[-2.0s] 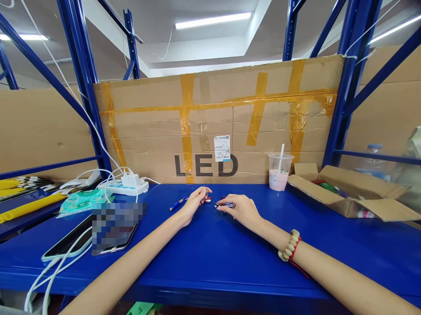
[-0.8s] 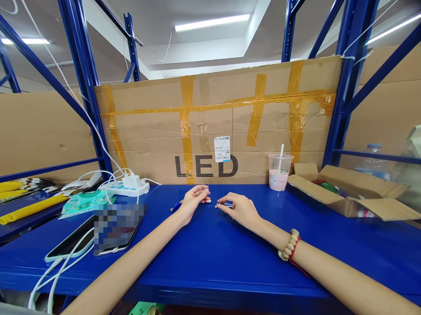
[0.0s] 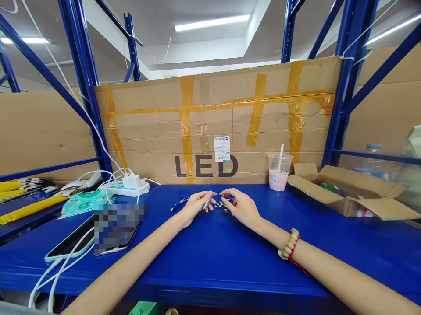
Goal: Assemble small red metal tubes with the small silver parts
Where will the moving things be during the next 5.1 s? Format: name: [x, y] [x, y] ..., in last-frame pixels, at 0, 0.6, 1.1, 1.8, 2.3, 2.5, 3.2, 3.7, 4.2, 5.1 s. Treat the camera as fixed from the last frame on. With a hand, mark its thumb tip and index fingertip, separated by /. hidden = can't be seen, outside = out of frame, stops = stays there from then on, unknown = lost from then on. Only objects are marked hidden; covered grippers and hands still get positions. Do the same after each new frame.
tiny silver part: hidden hidden hidden hidden [222, 197] [220, 198] [219, 199] [221, 202] [223, 205] hidden
left hand: [214, 191]/[217, 195] [211, 188]/[215, 194] [212, 189]/[213, 192] [212, 189]/[211, 194] [217, 197]/[217, 197] [219, 201]/[219, 199] [220, 205]/[222, 201] [222, 204]/[225, 206] [223, 207]/[226, 207] [220, 201]/[222, 197]
right hand: [224, 199]/[221, 196] [224, 200]/[221, 198] [223, 200]/[221, 197] [223, 201]/[221, 197] [223, 197]/[222, 197] [221, 199]/[221, 199] [222, 199]/[221, 200] [222, 201]/[222, 201] [223, 206]/[225, 205] [222, 197]/[221, 196]

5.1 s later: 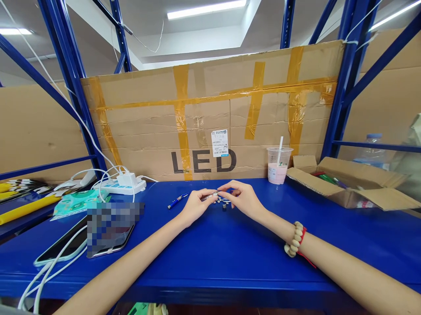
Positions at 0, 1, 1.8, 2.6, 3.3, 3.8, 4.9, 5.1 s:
small silver metal tube: [210, 196] [214, 204] [214, 202] [213, 199] stops
left hand: [218, 197]/[220, 192] [222, 206]/[221, 205] [217, 203]/[225, 201] [216, 201]/[221, 205] [217, 201]/[224, 193] [215, 200]/[222, 200] stops
right hand: [220, 192]/[219, 192] [222, 200]/[226, 210] [217, 200]/[222, 213] [218, 197]/[220, 208] [219, 194]/[220, 207] [219, 195]/[221, 207] [217, 198]/[220, 194] [219, 196]/[220, 196]

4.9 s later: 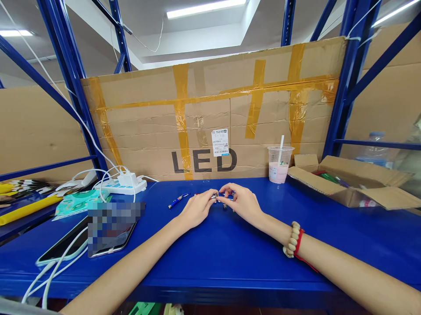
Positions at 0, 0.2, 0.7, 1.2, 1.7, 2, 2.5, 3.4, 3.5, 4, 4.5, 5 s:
left hand: [215, 199]/[220, 196] [216, 200]/[221, 197] [219, 206]/[223, 207] [221, 207]/[224, 207] [221, 206]/[222, 207] [220, 206]/[220, 207] [220, 209]/[221, 209] [218, 204]/[221, 203] [218, 203]/[221, 201] [217, 201]/[220, 203] [218, 206]/[221, 208] [217, 207]/[222, 205]
right hand: [218, 197]/[220, 193] [220, 196]/[221, 195] [221, 202]/[224, 203] [221, 203]/[224, 202] [220, 203]/[225, 203] [220, 202]/[225, 209] [222, 203]/[226, 211] [219, 197]/[225, 210] [220, 196]/[226, 209] [228, 195]/[234, 203] [229, 199]/[240, 206] [228, 204]/[240, 210]

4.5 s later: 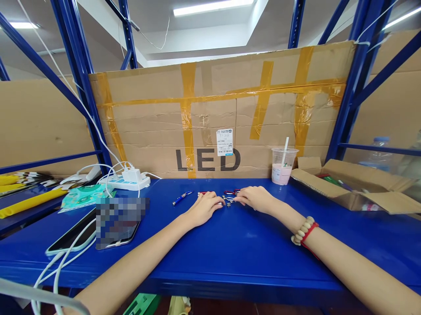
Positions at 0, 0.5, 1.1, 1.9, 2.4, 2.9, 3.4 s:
right hand: [233, 198]/[244, 205] [232, 203]/[243, 209] [234, 196]/[243, 204] [231, 196]/[235, 196] [231, 200]/[232, 201] stops

